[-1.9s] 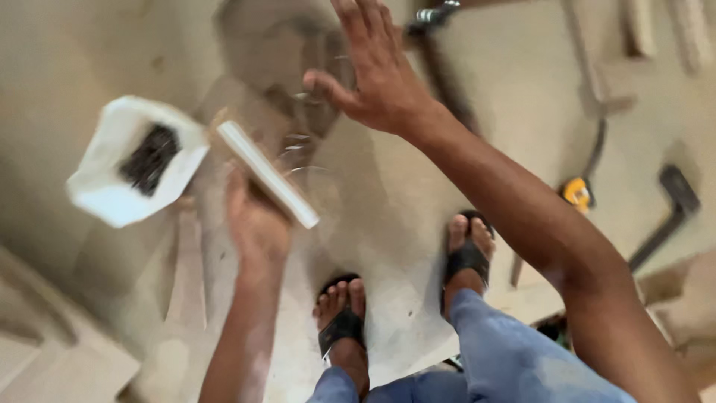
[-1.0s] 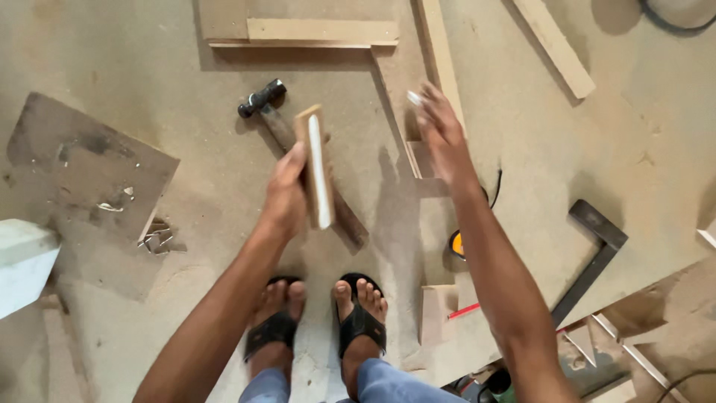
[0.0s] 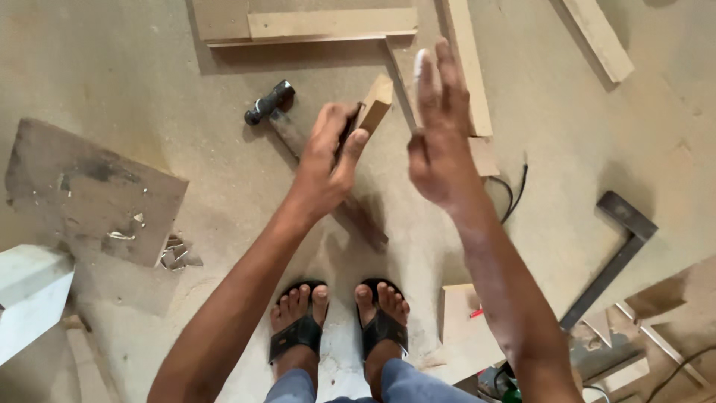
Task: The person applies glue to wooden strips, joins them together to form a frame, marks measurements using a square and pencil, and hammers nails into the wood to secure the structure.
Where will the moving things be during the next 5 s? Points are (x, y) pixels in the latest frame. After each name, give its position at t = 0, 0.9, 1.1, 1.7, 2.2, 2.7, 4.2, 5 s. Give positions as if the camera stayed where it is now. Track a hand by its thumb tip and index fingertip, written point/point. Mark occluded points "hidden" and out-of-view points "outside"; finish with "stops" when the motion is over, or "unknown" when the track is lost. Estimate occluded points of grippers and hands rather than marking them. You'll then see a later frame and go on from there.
short wooden strip: (367, 121) (340, 133) (349, 150) (347, 163) (345, 149) (358, 159) (332, 161) (346, 155)
left hand: (362, 130)/(361, 110) (332, 151)/(346, 132) (340, 167)/(352, 145) (343, 176)/(352, 144) (336, 167)/(351, 137) (347, 180)/(360, 147) (323, 167)/(341, 150) (356, 155)/(332, 140)
right hand: (427, 130)/(423, 56) (433, 152)/(401, 109) (418, 155)/(404, 82) (382, 167)/(380, 96) (403, 177)/(373, 125) (431, 182)/(406, 94) (404, 119)/(401, 84) (414, 152)/(421, 119)

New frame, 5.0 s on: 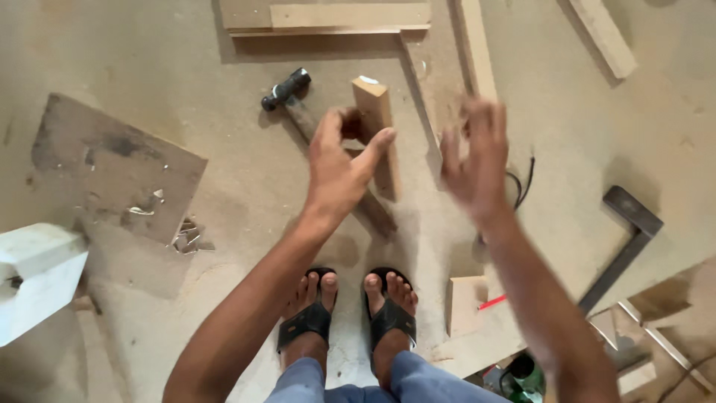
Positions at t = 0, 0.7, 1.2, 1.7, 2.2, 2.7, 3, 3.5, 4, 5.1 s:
short wooden strip: (378, 132) (411, 112) (401, 112) (402, 110) (404, 106) (407, 100) (427, 105) (459, 128) (453, 119) (442, 82)
ball-peen hammer: (313, 137) (313, 137) (313, 137) (313, 137) (313, 137) (313, 137) (313, 137) (313, 137) (313, 137) (456, 146)
wooden panel with edge strips: (358, 16) (358, 16) (277, 60) (279, 64) (280, 69) (290, 63) (306, 70) (326, 63) (336, 44) (304, 29)
left hand: (390, 132)/(363, 115) (382, 119)/(367, 101) (380, 103)/(361, 33) (385, 106)/(366, 41) (390, 106)/(372, 37) (388, 99)/(373, 43) (398, 111)/(374, 56) (382, 105)/(376, 60) (373, 75)/(377, 39) (391, 76)/(396, 21)
right hand: (446, 131)/(456, 96) (411, 149)/(448, 98) (412, 145)/(438, 99) (410, 142)/(440, 94) (408, 141)/(440, 96) (410, 141)/(440, 99) (423, 140)/(456, 98) (525, 184)/(533, 147) (441, 173)/(496, 140) (422, 189)/(444, 174)

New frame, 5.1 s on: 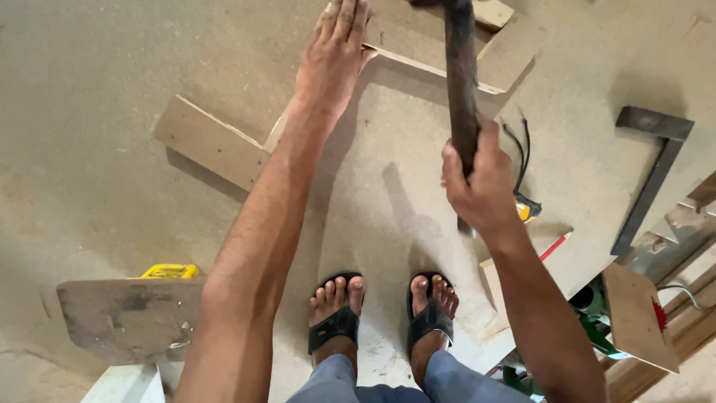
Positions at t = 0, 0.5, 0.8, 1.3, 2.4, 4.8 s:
ball-peen hammer: (463, 101) (424, 86) (422, 88) (416, 69) (558, 110) (540, 164)
left hand: (377, 53)/outside (374, 48)/outside (373, 52)/outside (368, 42)/outside (352, 39)/outside unknown
right hand: (448, 149)/(463, 125) (426, 130)/(443, 118) (424, 132)/(442, 126) (411, 116)/(430, 108) (465, 137)/(461, 148) (536, 182)/(554, 155)

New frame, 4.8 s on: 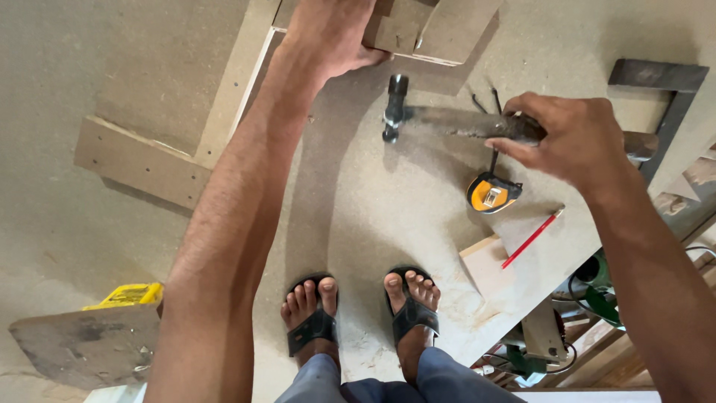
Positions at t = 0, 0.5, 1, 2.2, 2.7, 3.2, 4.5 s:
short wooden strip: hidden hidden hidden (351, 22) (338, 33) (324, 10) (325, 31)
ball-peen hammer: (492, 125) (491, 125) (478, 119) (494, 152) (413, 112) (423, 72) (438, 104)
right hand: (495, 143)/(513, 107) (493, 145)/(512, 113) (471, 159)/(476, 159) (426, 167)/(434, 164) (414, 141)/(433, 132) (416, 124)/(438, 105) (422, 152)/(441, 138)

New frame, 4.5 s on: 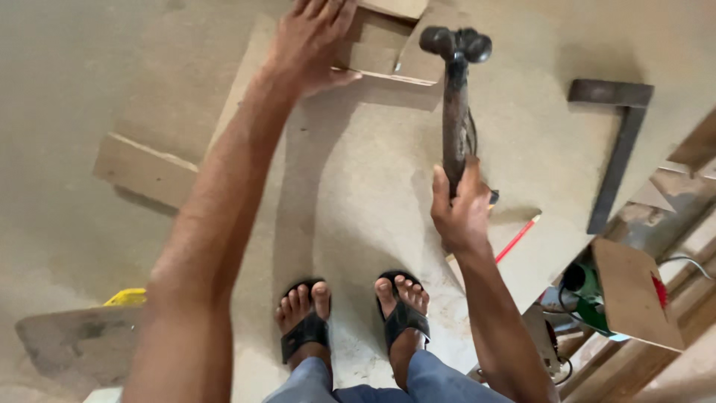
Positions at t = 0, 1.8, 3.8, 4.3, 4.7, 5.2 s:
short wooden strip: (352, 56) (349, 42) hidden hidden hidden (362, 50)
ball-peen hammer: (455, 123) (485, 60) (484, 136) (486, 112) (457, 129) (439, 124)
left hand: (359, 79)/outside (338, 54)/(319, 18) unknown
right hand: (438, 168)/(457, 155) (474, 91)/(496, 78) (472, 155)/(492, 126) (472, 130)/(490, 100) (463, 150)/(472, 145) (425, 158)/(441, 151)

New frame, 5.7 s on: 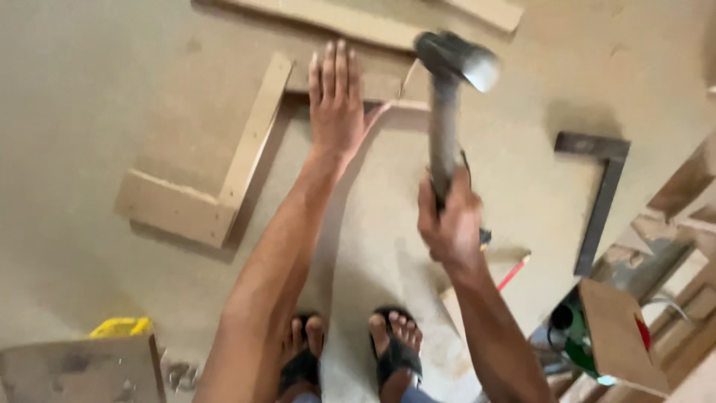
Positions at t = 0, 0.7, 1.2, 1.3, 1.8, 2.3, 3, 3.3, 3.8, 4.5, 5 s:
short wooden strip: (356, 85) (352, 79) (354, 84) (349, 73) (357, 69) (357, 69) (357, 69) (356, 59) (373, 73) (378, 75) (369, 71)
ball-peen hammer: (444, 134) (411, 154) (416, 151) (425, 139) (433, 155) (393, 117) (405, 127) (504, 123) (556, 125) stops
wooden panel with edge strips: (248, 90) (248, 90) (248, 90) (248, 90) (248, 90) (248, 90) (248, 90) (226, 83) (263, 62) (280, 69) (258, 76)
left hand: (395, 102)/(354, 49) (391, 103)/(351, 49) (391, 103)/(350, 51) (389, 102)/(348, 49) (330, 89)/(269, 40) (319, 83)/(266, 40) (310, 78)/(268, 39) (302, 72)/(294, 37) (319, 85)/(320, 52) (306, 89)/(330, 56) (292, 80)/(319, 48)
right hand: (430, 186)/(442, 182) (415, 174)/(426, 175) (406, 179)/(420, 176) (410, 181)/(424, 178) (415, 189)/(425, 192) (376, 160)/(384, 150) (399, 143)/(412, 145) (489, 153)/(505, 147) (493, 112)/(535, 84) (467, 134)/(503, 85) (468, 120)/(512, 84)

